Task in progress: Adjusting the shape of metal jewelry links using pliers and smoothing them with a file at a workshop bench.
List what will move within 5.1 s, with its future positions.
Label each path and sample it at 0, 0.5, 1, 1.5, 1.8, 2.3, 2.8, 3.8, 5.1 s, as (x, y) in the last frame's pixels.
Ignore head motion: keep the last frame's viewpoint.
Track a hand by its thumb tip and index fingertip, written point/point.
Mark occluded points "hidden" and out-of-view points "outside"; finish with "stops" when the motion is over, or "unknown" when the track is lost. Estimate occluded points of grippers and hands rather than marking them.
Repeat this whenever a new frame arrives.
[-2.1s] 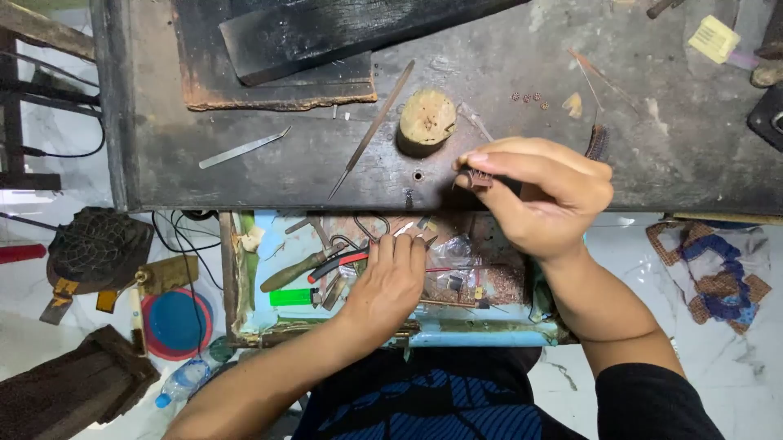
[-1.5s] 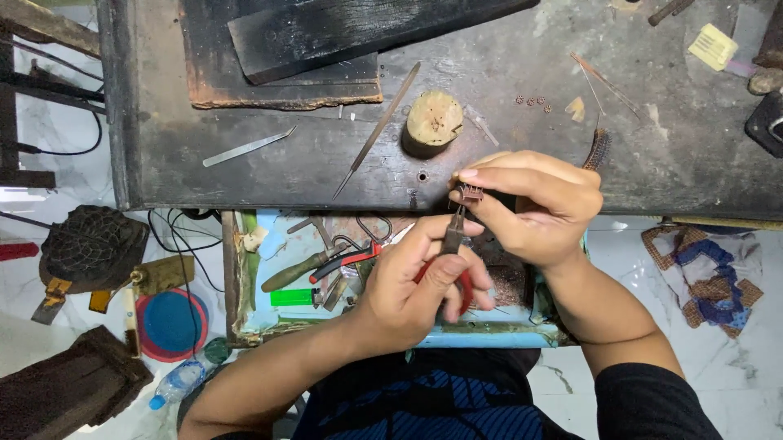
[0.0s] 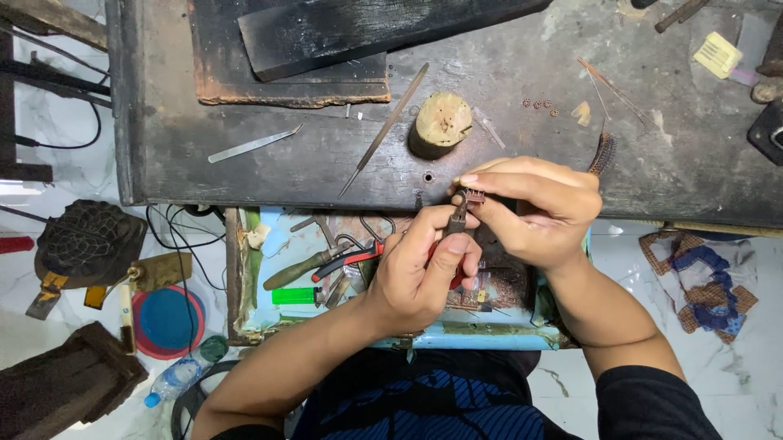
small red-handled cutting pliers: (453, 240) (453, 243) (449, 242) (479, 263) (480, 262) (481, 256) (482, 258) (480, 259) (486, 267)
curved copper bracelet link segment: (473, 196) (472, 204) (472, 186) (560, 47) (527, 48) (537, 50) (534, 52) (523, 61) (508, 109)
left hand: (456, 232)/(477, 227) (456, 237)/(475, 233) (453, 239)/(471, 231) (486, 273)/(494, 266) (484, 270)/(492, 262) (486, 265)/(492, 254) (487, 269)/(493, 254) (487, 269)/(492, 255) (489, 279)/(494, 263)
right hand: (467, 191)/(474, 187) (465, 197)/(472, 197) (469, 175)/(475, 178) (571, 43)/(567, 19) (527, 64)/(524, 46) (538, 54)/(536, 27) (527, 59)/(542, 52) (520, 77)/(529, 36) (508, 127)/(511, 102)

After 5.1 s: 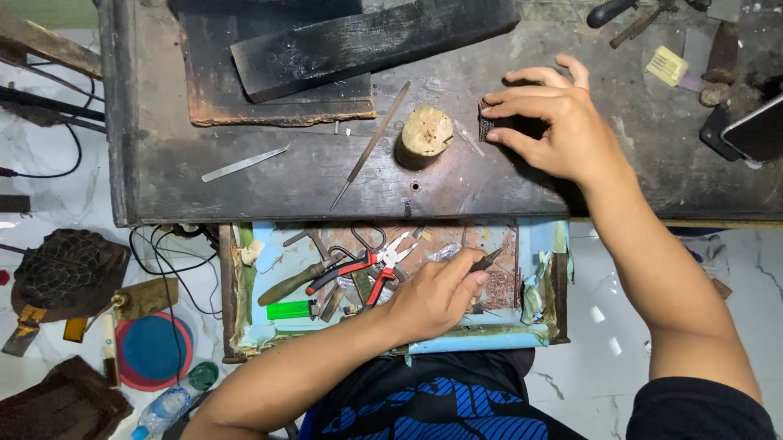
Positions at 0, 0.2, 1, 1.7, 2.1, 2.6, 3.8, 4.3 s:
curved copper bracelet link segment: (486, 121) (486, 123) (469, 112) (469, 92) (468, 93) (491, 81) (469, 95) (468, 96)
right hand: (487, 137)/(488, 115) (484, 144)/(488, 119) (471, 132)/(471, 98) (470, 109)/(470, 72) (471, 110)/(471, 81) (469, 78)/(504, 85) (469, 114)/(471, 83) (469, 115)/(471, 84)

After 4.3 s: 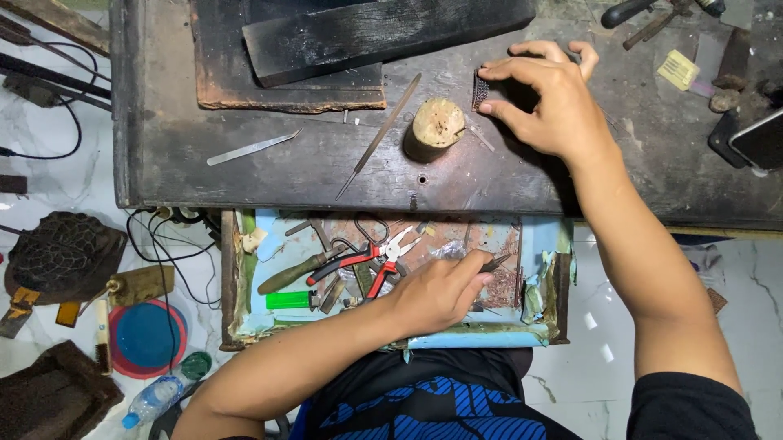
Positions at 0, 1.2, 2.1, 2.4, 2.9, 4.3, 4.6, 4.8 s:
small red-handled cutting pliers: (485, 269) (483, 268) (483, 268) (483, 269) (482, 267) (493, 291) (495, 290) (495, 283)
curved copper bracelet link segment: (480, 90) (479, 91) (480, 91) (479, 90) (481, 89) (556, 82) (538, 79) (538, 79)
left hand: (485, 282)/(485, 266) (485, 281)/(484, 269) (483, 282)/(482, 272) (484, 282)/(481, 272) (483, 277)/(481, 271) (486, 296)/(476, 292) stops
right hand: (480, 110)/(484, 78) (536, 95)/(483, 75) (538, 96)/(484, 76) (534, 97)/(483, 76) (480, 111)/(484, 74) (554, 96)/(563, 65) (559, 91)/(579, 54) (581, 152)/(610, 125)

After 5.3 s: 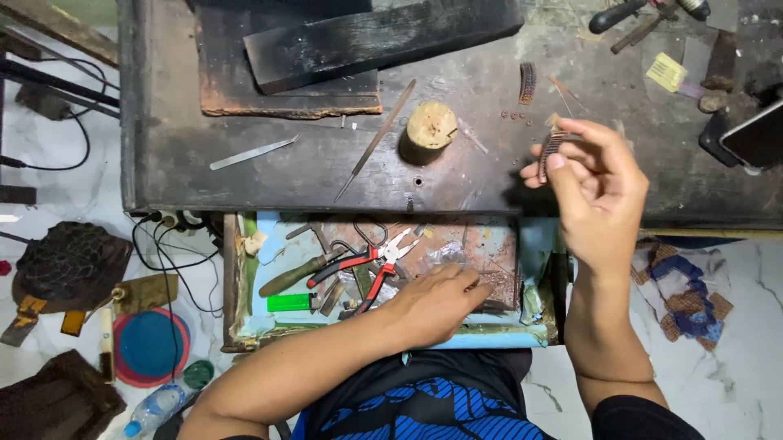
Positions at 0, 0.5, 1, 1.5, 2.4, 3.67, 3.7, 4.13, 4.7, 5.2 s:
small red-handled cutting pliers: (474, 284) (463, 287) (452, 289) stops
curved copper bracelet link segment: (527, 83) (527, 83) (509, 139) (443, 218) (445, 227) (477, 192) (478, 192) (460, 143) stops
curved copper bracelet link segment: (549, 156) (572, 114) (557, 138) (492, 221) (499, 230) (520, 202) (521, 201) (497, 163) (496, 178) (499, 177)
long thin metal file: (377, 138) (377, 138) (377, 138) (377, 138) (377, 138) (371, 167) (370, 174) (393, 181) (431, 157) (438, 128)
left hand: (448, 302)/(480, 292) (473, 305)/(478, 289) (477, 259)/(477, 233) (421, 228)/(413, 206) (415, 227)/(416, 205) (357, 203)/(358, 192) (359, 210)/(360, 197) (379, 233)/(386, 198) (416, 205)/(427, 173) (421, 183)/(430, 150)
right hand: (554, 154)/(560, 126) (543, 104)/(579, 92) (526, 118)/(524, 90) (446, 223)/(471, 197) (443, 240)/(475, 217) (476, 202)/(505, 168) (475, 200)/(504, 167) (457, 150)/(473, 139) stops

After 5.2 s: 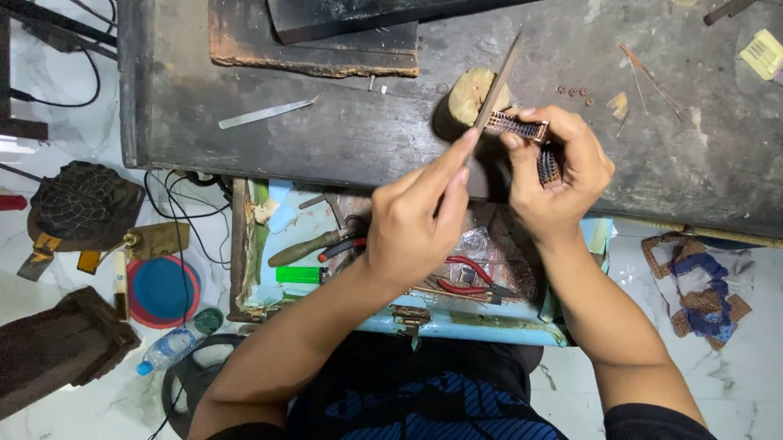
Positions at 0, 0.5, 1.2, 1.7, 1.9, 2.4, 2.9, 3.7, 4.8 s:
long thin metal file: (488, 104) (486, 103) (499, 87) (489, 87) (492, 97) (499, 83) (492, 117) (494, 103) (495, 91)
left hand: (460, 170)/(479, 133) (456, 171)/(473, 135) (465, 161)/(479, 127) (457, 167)/(471, 125) (462, 167)/(476, 126) (470, 158)/(479, 114) (466, 182)/(475, 140) (474, 165)/(480, 124) (472, 155)/(482, 114)

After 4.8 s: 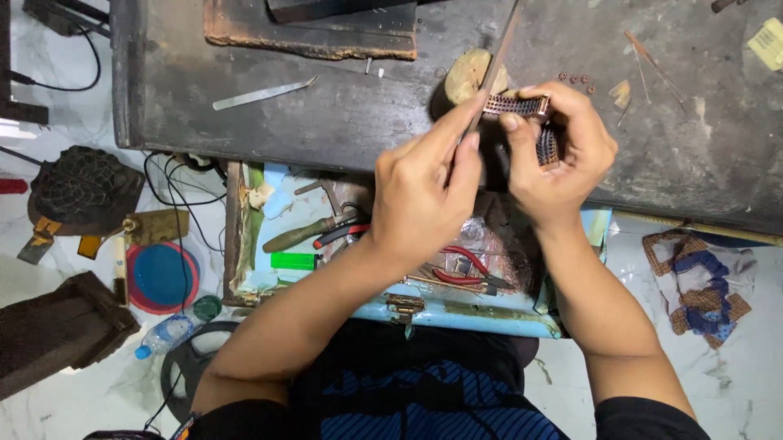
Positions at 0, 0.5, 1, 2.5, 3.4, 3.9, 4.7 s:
left hand: (468, 140)/(479, 97) (463, 140)/(476, 97) (464, 134)/(478, 90) (463, 130)/(478, 86) (460, 149)/(473, 105) (472, 130)/(487, 82) (466, 148)/(482, 98)

